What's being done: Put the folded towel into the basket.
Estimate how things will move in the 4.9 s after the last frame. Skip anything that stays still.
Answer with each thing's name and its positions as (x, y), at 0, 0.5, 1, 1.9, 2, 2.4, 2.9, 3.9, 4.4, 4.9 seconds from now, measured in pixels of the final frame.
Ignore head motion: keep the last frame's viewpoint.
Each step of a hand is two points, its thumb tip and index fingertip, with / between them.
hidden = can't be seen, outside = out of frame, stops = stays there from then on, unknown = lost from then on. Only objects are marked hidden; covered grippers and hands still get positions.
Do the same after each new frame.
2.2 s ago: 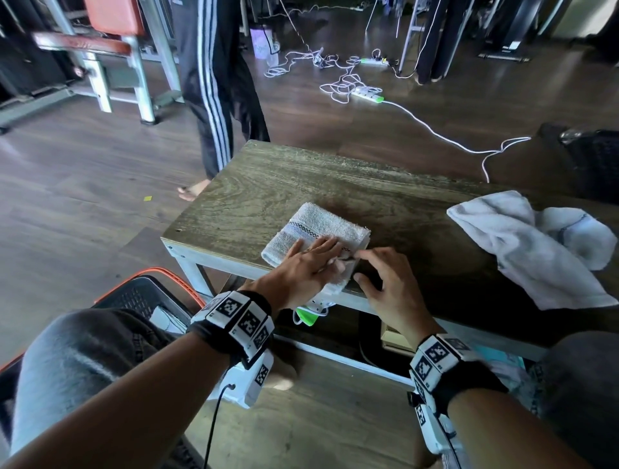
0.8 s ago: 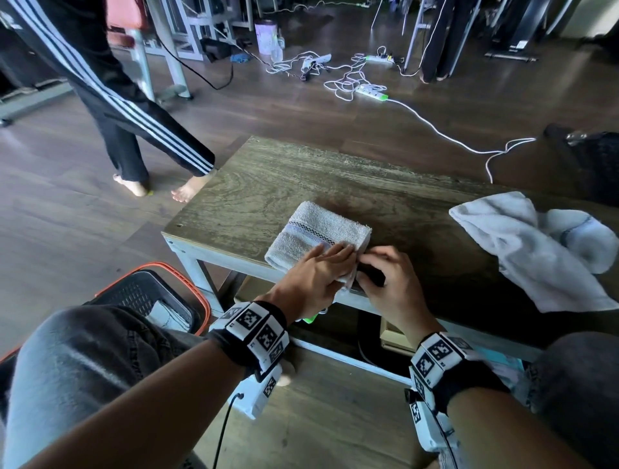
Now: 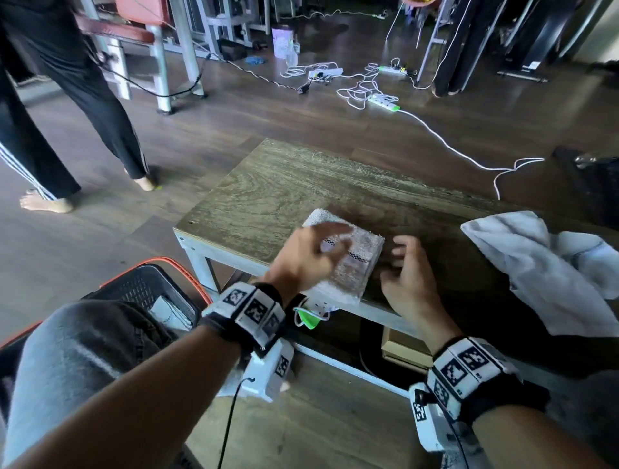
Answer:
folded white towel with checkered stripe: (340, 255) (340, 255) (340, 255) (341, 264) (338, 267) (316, 233) (177, 194) (121, 332) (147, 326) (142, 325)
left hand: (349, 242)/(354, 225) (330, 236)/(340, 225) (331, 240)/(337, 223) (328, 246)/(304, 243) (329, 250)/(308, 249) (317, 212)/(315, 214) (159, 168)/(161, 182) (105, 342)/(78, 339) (138, 335)/(140, 331) (127, 330)/(129, 336)
right hand: (385, 272)/(393, 241) (330, 250)/(344, 230) (333, 250)/(346, 223) (356, 266)/(386, 250) (358, 268)/(385, 256) (352, 222)/(352, 232) (241, 188)/(240, 183) (114, 319)/(123, 326) (139, 316)/(155, 312) (139, 317)/(154, 308)

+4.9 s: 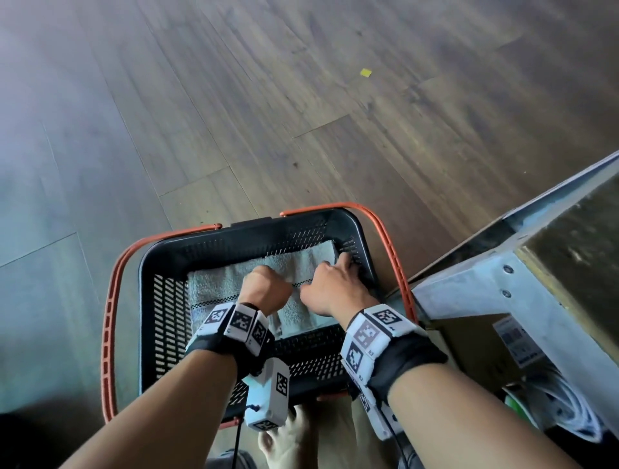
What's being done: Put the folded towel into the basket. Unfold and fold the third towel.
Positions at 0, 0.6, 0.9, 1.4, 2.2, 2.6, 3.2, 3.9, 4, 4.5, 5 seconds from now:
folded white towel with checkered stripe: (303, 287) (329, 379) hidden hidden hidden hidden hidden hidden hidden hidden hidden
left hand: (283, 281)/(283, 289) (369, 230)/(347, 257) outside/(517, 263) unknown
right hand: (309, 286)/(325, 274) (409, 258)/(417, 254) unknown

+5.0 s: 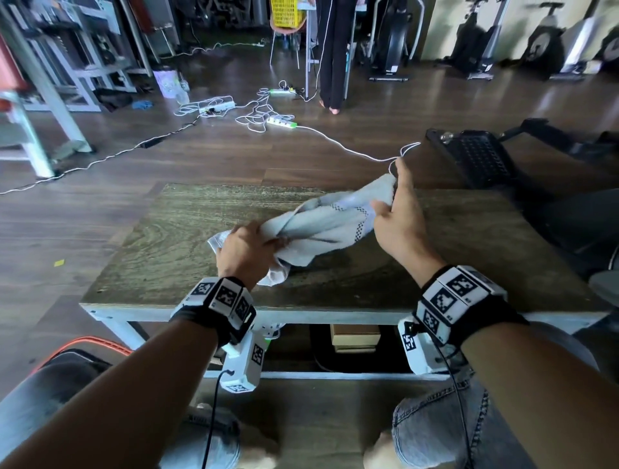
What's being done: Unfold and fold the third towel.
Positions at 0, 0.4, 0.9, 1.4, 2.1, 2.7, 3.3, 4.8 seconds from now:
loose white towel with checkered stripe: (314, 227) (307, 265) (304, 262) (296, 241) (278, 286) (302, 239) (314, 146) (300, 208)
left hand: (285, 238)/(265, 233) (328, 241)/(324, 195) (269, 212)/(267, 203) (196, 193)/(190, 189) (222, 274)/(225, 273) (287, 206)/(290, 205) (263, 107)/(268, 113) (228, 220)/(230, 226)
right hand: (380, 204)/(397, 160) (333, 233)/(321, 224) (324, 252)/(361, 250) (364, 234)/(376, 227) (330, 263)/(325, 265) (313, 214)/(311, 216) (372, 126)/(374, 128) (369, 214)/(376, 222)

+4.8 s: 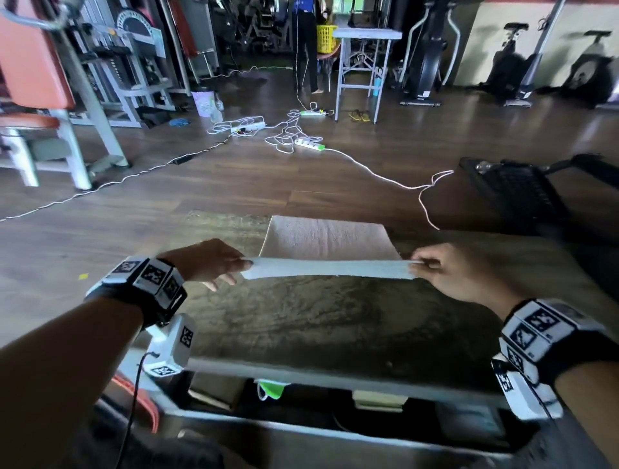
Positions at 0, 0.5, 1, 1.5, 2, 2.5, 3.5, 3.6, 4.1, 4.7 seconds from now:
loose white towel with checkered stripe: (329, 251) (324, 316) (331, 354) (327, 300) (333, 299) (329, 290) (336, 296) stops
left hand: (250, 264)/(251, 269) (226, 301)/(219, 319) (223, 324)/(231, 337) (265, 225)/(268, 232) (287, 232)/(282, 228) (292, 267)/(292, 250) (361, 269)/(364, 263) (361, 267)/(362, 263) stops
right hand: (408, 269)/(416, 279) (423, 341)/(425, 359) (448, 360)/(444, 375) (399, 239)/(399, 245) (382, 244)/(383, 247) (365, 270)/(367, 267) (370, 270)/(369, 257) (371, 268)/(367, 256) (374, 267)/(367, 260) (362, 269)/(363, 263)

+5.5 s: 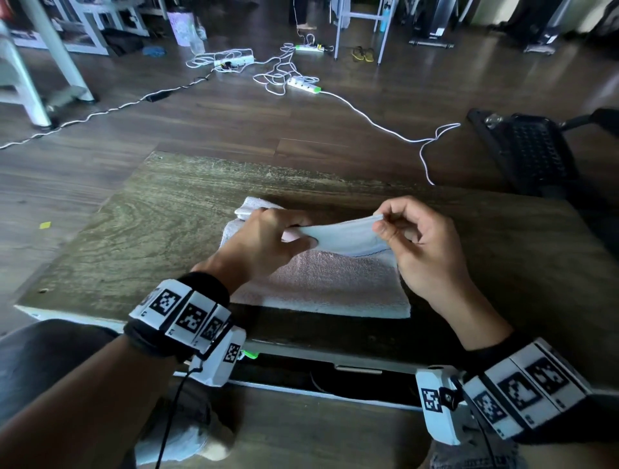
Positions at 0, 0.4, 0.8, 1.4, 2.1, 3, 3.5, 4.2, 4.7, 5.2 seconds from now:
loose white towel with checkered stripe: (319, 263) (321, 269) (321, 267) (320, 273) (310, 274) (299, 257) (298, 279) (302, 267) (308, 217) (306, 269)
left hand: (314, 243)/(315, 233) (278, 236)/(282, 222) (278, 240)/(270, 223) (234, 248)/(233, 242) (188, 221)/(194, 214) (165, 246)/(178, 250) (202, 234)/(205, 231) (230, 226)/(229, 218) (213, 179)/(209, 172) (216, 279)/(196, 281)
right hand: (374, 225)/(374, 221) (395, 226)/(396, 220) (409, 216)/(411, 212) (432, 216)/(431, 216) (433, 227)/(436, 228) (435, 260)/(430, 268) (408, 246)/(405, 257) (376, 235)/(379, 235) (413, 199)/(419, 195) (403, 295)/(405, 298)

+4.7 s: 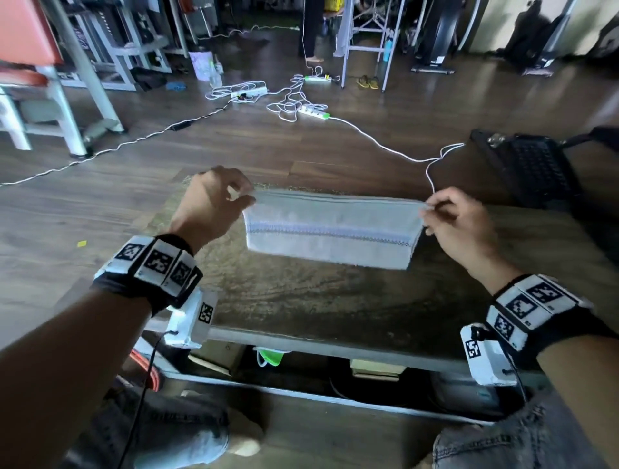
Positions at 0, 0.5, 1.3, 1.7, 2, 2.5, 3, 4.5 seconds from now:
loose white towel with checkered stripe: (332, 228) (329, 274) (328, 278) (326, 292) stops
left hand: (252, 197)/(250, 192) (252, 283)/(233, 286) (259, 307)/(272, 303) (320, 288)/(326, 276) (323, 289)/(325, 261) (325, 286)/(318, 255) (296, 285)/(286, 254) (282, 295)/(278, 273)
right hand: (422, 212)/(427, 207) (417, 296)/(419, 299) (388, 315)/(387, 313) (339, 282)/(329, 265) (324, 284)/(327, 260) (334, 284)/(339, 257) (353, 289)/(375, 261) (332, 354)/(322, 315)

